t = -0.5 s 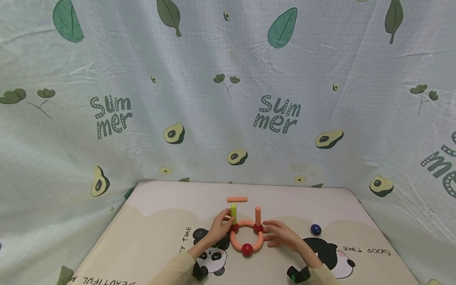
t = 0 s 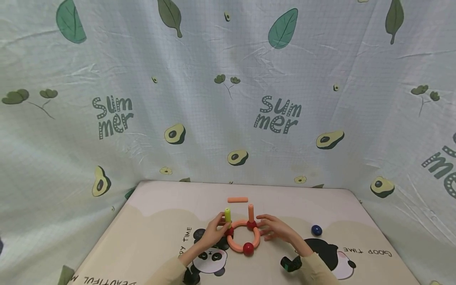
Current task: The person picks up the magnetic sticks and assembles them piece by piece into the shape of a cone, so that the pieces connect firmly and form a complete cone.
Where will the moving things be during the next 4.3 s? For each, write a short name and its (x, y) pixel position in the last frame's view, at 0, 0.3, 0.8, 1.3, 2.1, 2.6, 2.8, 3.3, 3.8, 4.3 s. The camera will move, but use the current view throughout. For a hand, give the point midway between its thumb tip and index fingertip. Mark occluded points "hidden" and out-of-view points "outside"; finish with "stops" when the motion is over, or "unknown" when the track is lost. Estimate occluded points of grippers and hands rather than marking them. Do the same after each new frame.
lime green magnetic stick: (229, 218) (225, 220) (221, 225) stops
orange magnetic stick: (251, 212) (246, 210) (240, 210) stops
orange magnetic stick: (238, 199) (238, 199) (238, 199) (238, 199) (238, 200) (238, 199) (242, 202) (246, 204) (247, 206) (252, 206)
left hand: (228, 219) (225, 222) (221, 226) stops
right hand: (256, 219) (250, 215) (244, 212) (244, 205) (238, 201) (239, 203) (244, 203) (247, 203) (248, 206) (252, 206)

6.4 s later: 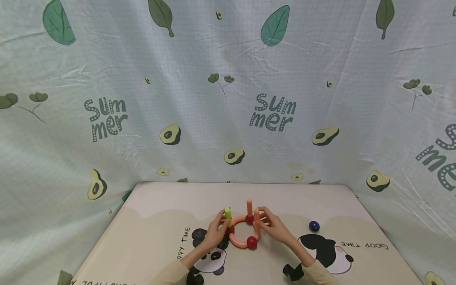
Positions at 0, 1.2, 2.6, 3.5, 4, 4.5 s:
orange magnetic stick: (257, 221) (252, 228) stops
right hand: (253, 217) (248, 224) (266, 218) (293, 220) (304, 223) (307, 226)

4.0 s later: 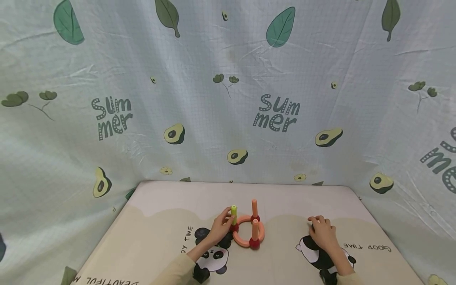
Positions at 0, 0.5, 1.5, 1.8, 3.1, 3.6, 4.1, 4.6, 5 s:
blue magnetic ball: hidden (314, 227) (311, 225) (307, 223) (277, 215) (268, 209) (256, 206) (247, 204) (242, 204)
right hand: (307, 224) (310, 227) (306, 223) (302, 222) (272, 215) (263, 210) (252, 207) (243, 205) (239, 205)

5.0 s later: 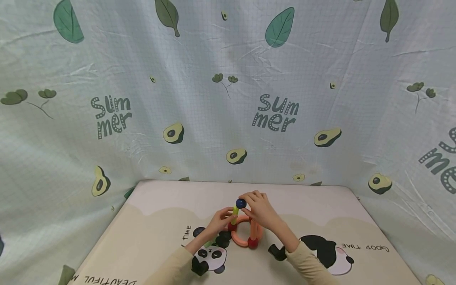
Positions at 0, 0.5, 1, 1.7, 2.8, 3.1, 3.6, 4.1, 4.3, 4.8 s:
right hand: (237, 205) (236, 203) (236, 203) (240, 203) (251, 200) (250, 203) (250, 205) stops

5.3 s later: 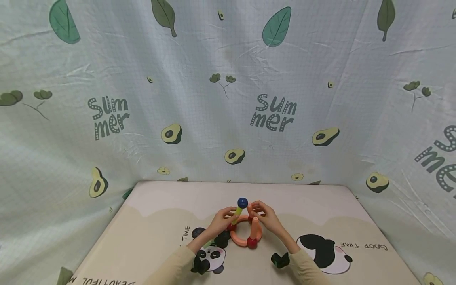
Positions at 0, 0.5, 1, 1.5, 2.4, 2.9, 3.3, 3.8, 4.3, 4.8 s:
right hand: (248, 209) (247, 210) (247, 210) (251, 213) (254, 216) (252, 222) (250, 225) (250, 226) (249, 224) (248, 222)

